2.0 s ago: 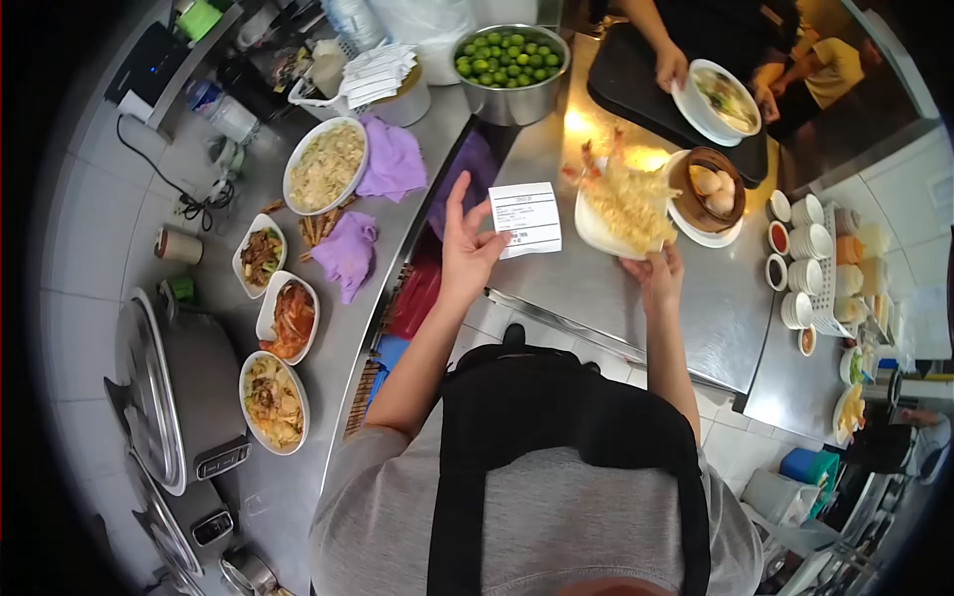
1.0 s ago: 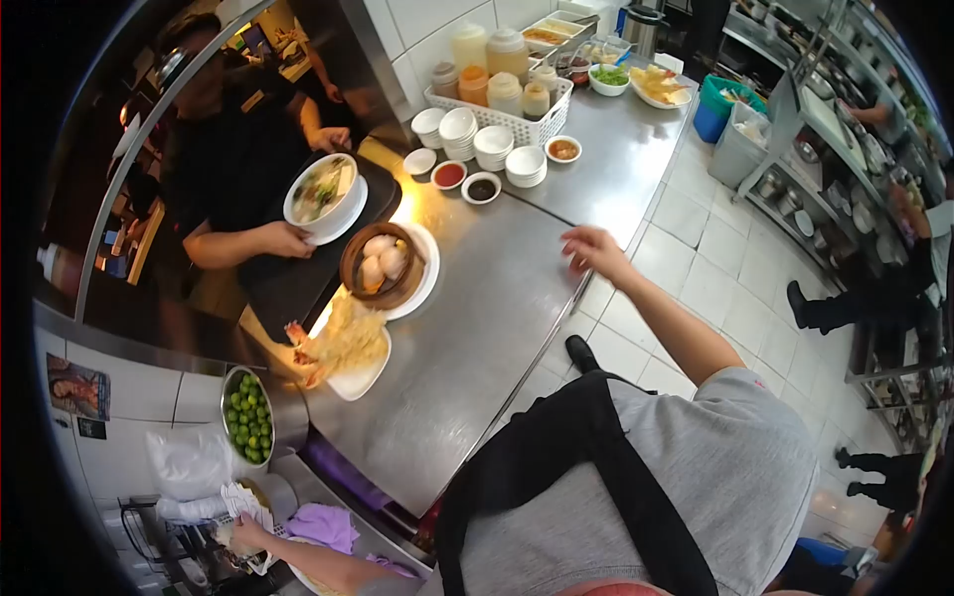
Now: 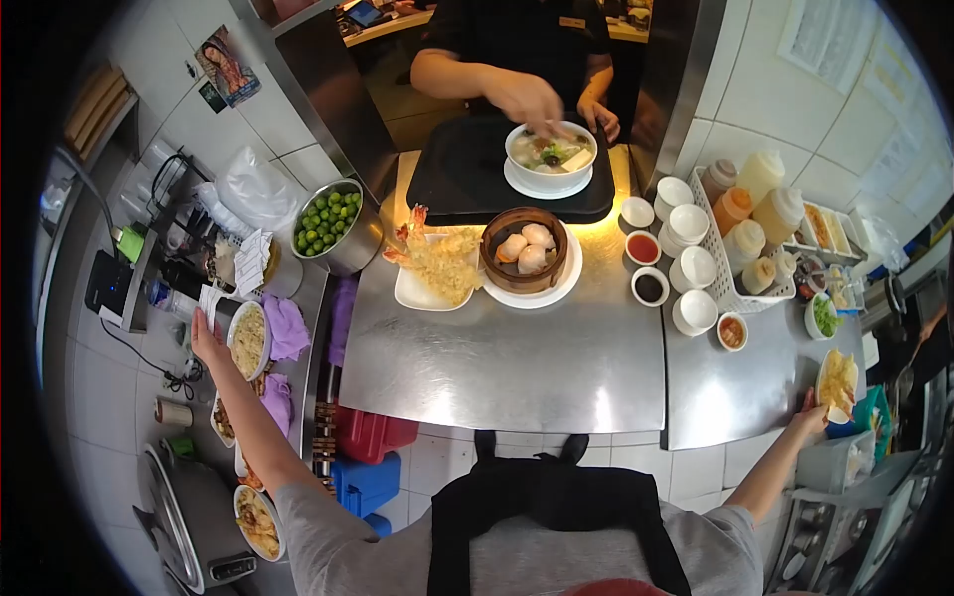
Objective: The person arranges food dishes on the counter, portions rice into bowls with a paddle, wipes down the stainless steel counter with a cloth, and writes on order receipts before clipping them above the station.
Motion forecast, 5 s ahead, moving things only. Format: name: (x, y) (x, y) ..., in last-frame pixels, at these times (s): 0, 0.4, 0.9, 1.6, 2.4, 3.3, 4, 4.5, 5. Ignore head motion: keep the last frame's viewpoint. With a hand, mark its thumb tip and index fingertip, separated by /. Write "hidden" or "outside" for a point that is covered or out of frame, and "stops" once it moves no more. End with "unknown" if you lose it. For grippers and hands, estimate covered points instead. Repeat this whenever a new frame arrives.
white order receipt: (209, 301) (206, 240) (230, 227) (248, 260) hidden hidden hidden hidden hidden
white plate of shrimp tempura: (838, 383) (755, 421) (547, 392) (464, 387) (280, 392) stops
left hand: (200, 310)/(195, 305) (196, 244)/(195, 239) (221, 222)/(222, 221) (247, 270)/(224, 266) (257, 423)/(266, 409) (320, 404)/(334, 384) (460, 409)/(456, 353) (346, 380)/(322, 359) (365, 373)/(349, 352)
right hand: (825, 397)/(826, 396) (750, 459)/(753, 450) (576, 432)/(587, 408) (508, 421)/(516, 402) (295, 382)/(300, 378) (288, 398)/(280, 374) (409, 352)/(386, 357) (535, 208)/(538, 181) unknown

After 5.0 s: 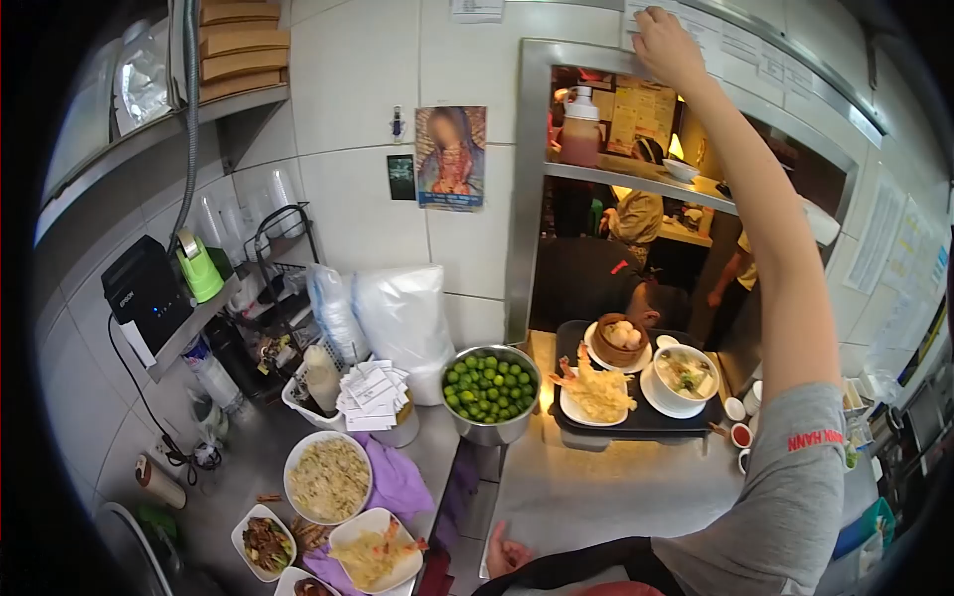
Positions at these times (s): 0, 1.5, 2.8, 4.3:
white plate of shrimp tempura: (374, 554) (374, 554) (375, 554) (527, 562)
large bowl of fried rice: (328, 477) (328, 477) (331, 474) (673, 542)
left hand: (526, 547)/(497, 524) (607, 583)/(615, 544) outside/(397, 590) outside/(521, 584)
right hand: (642, 41)/(645, 25) (522, 595)/(523, 583) (359, 472)/(363, 449) (717, 560)/(710, 543)

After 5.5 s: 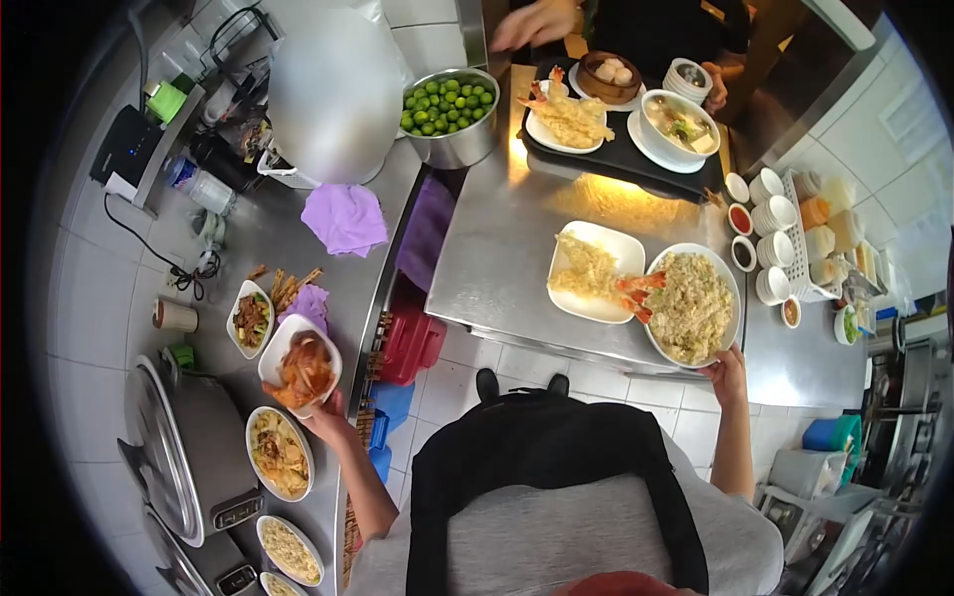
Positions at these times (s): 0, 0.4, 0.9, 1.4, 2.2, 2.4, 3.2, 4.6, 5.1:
white plate of roast chicken: (300, 368) (493, 268) (503, 255) stops
large bowl of stir-fried noodles: (279, 453) (279, 453) (278, 454) (322, 444) (412, 361) (401, 354) (393, 349) (375, 361) (411, 334)
small white sauce cup: (792, 313) (792, 313) (792, 313) (792, 313) (792, 313) (792, 313) (789, 306) (683, 211) (616, 135)
left hand: (311, 397)/(297, 392) (472, 305)/(454, 282) (305, 480)/(315, 460) (348, 484)/(351, 469) (414, 421)/(395, 398) (401, 414)/(381, 393) (396, 410)/(384, 387) (384, 419)/(368, 400) (398, 391)/(390, 365)
right hand: (720, 354)/(715, 336) (721, 348)/(716, 333) (726, 349)/(724, 329) (763, 327)/(760, 323) (657, 234)/(664, 230) (728, 354)/(735, 353) (777, 315)/(793, 301) (665, 203)/(676, 189) (541, 226)/(532, 224)

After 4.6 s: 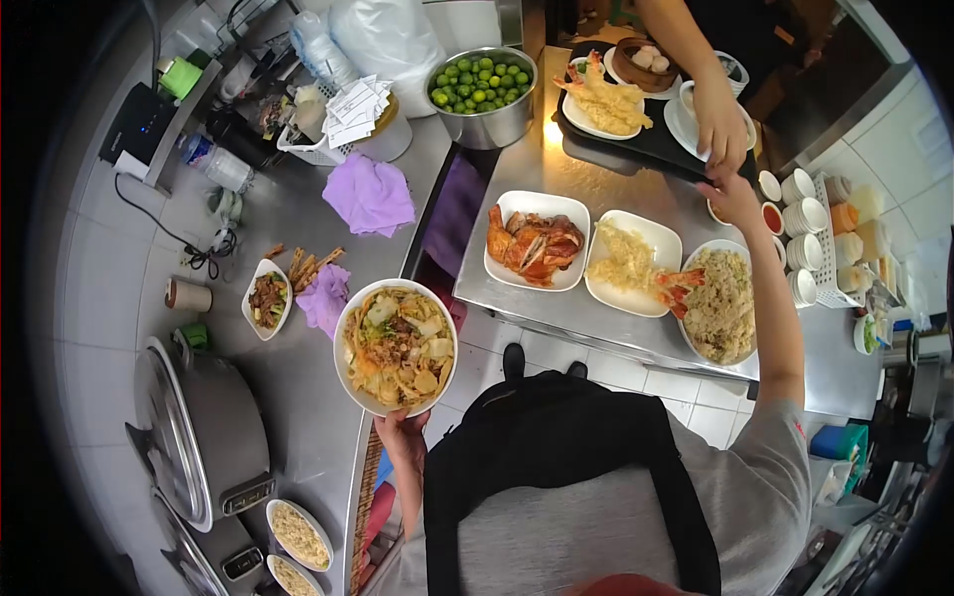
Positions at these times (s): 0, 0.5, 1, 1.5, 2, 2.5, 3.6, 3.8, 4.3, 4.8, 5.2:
white plate of shrimp tempura: (634, 264) (634, 264) (634, 264) (645, 226) (650, 192) stops
large bowl of fried rice: (720, 302) (720, 302) (720, 302) (720, 302) (720, 302) (698, 326) (657, 298) stops
white plate of roast chicken: (537, 241) (536, 242) (557, 184) (561, 169) stops
large bowl of stir-fried noodles: (395, 347) (435, 320) (502, 289) (516, 283) (520, 282) (525, 273) (533, 268) (536, 271) (557, 270) stops
small white sauce cup: (717, 207) (652, 125) stops
small white sauce cup: hidden hidden hidden hidden hidden hidden (810, 285) (814, 290) (817, 357) (829, 363) (890, 363)
left hand: (402, 408)/(385, 388) (419, 379)/(410, 352) (468, 344)/(462, 313) (486, 340)/(478, 308) (489, 336)/(480, 306) (492, 323)/(487, 298) (547, 337)/(515, 329) (561, 337)/(514, 341) (710, 369)/(663, 359) (826, 379)/(834, 337) (883, 376)/(898, 336)
right hand: (702, 197)/(713, 184) (575, 213)/(565, 211) (606, 164)/(595, 160) (673, 202)/(664, 196) (772, 249)/(772, 256) (742, 360)/(747, 340) (808, 301)/(811, 298) (812, 303)/(813, 300) (807, 376)/(812, 374) (887, 341)/(887, 338) (885, 335)/(886, 331)

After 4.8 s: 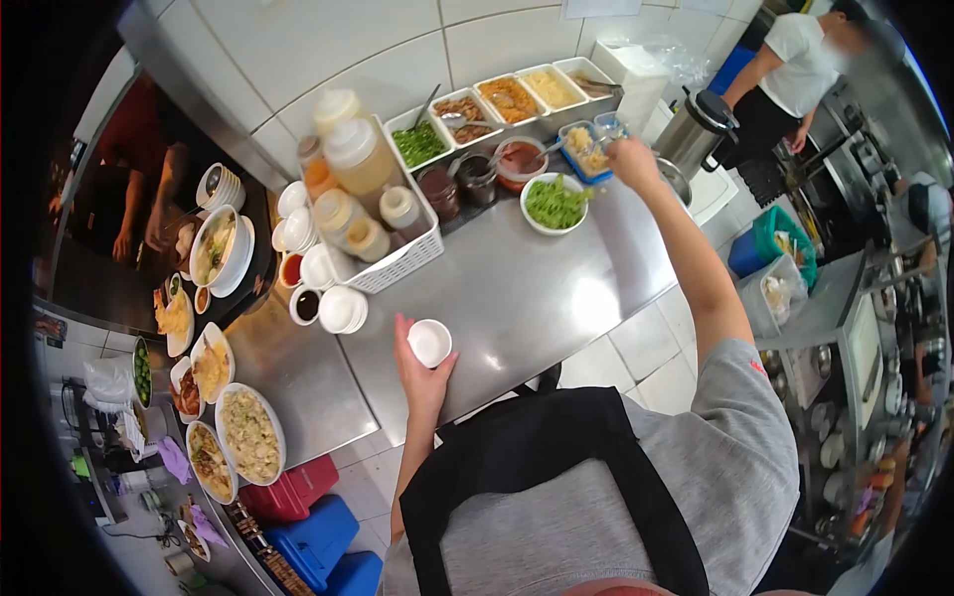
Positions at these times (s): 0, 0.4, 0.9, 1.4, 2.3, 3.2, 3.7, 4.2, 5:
small white sauce cup: (429, 343) (567, 226) (617, 166) (675, 196) (751, 273) (751, 280) (757, 252) (674, 219) (335, 367)
steel thermos jug with black lid: (692, 134) (692, 134) (696, 129) (751, 176) (813, 289) (815, 285) (799, 278) (729, 175) (689, 164)
left hand: (455, 355)/(399, 316) (592, 241)/(549, 171) (649, 182)/(609, 111) (695, 214)/(679, 140) (752, 295)/(767, 223) (754, 300)/(768, 231) (762, 272)/(769, 201) (686, 246)/(673, 167) (348, 384)/(292, 366)
right hand: (613, 160)/(612, 156) (607, 155)/(605, 150) (737, 105)/(747, 107) (796, 143)/(793, 153) (821, 230)/(842, 236) (820, 228)/(838, 234) (856, 233)/(846, 249) (779, 166)/(782, 164) (714, 192)/(729, 189)

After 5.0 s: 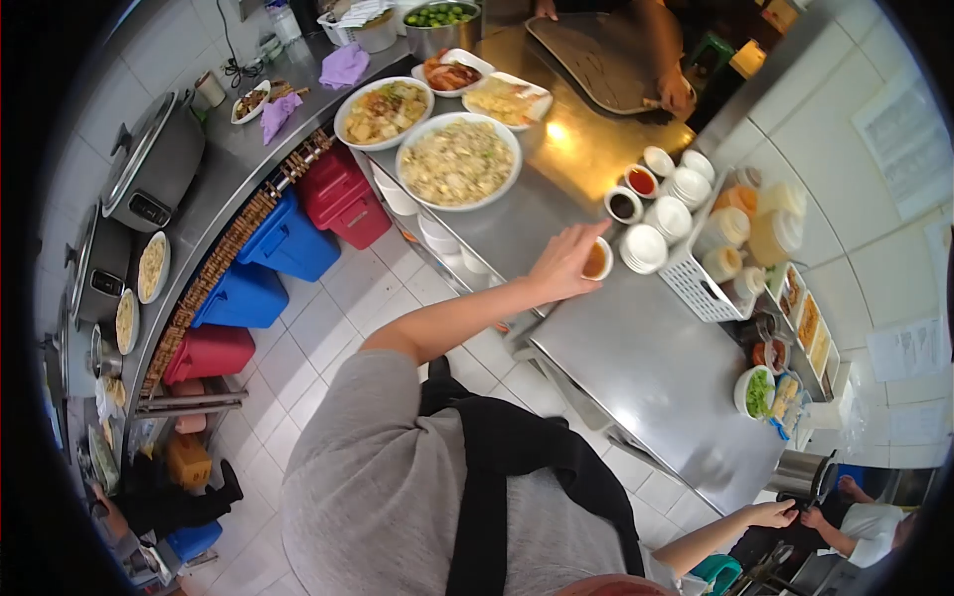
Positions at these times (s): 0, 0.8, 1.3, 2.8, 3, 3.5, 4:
small white sauce cup: (595, 259) (593, 238) stops
white order receipt: hidden hidden hidden (300, 96) (299, 98) (299, 98) outside
left hand: (598, 283)/(607, 221) (403, 132)/(421, 85) (249, 24)/(250, 2) (294, 115)/(300, 97) (295, 116)/(300, 97) (294, 114)/(300, 95) outside
right hand: (795, 501)/(795, 510) (628, 126)/(658, 100) outside (297, 109)/(293, 106) (295, 110)/(294, 108) (304, 106)/(303, 103) outside

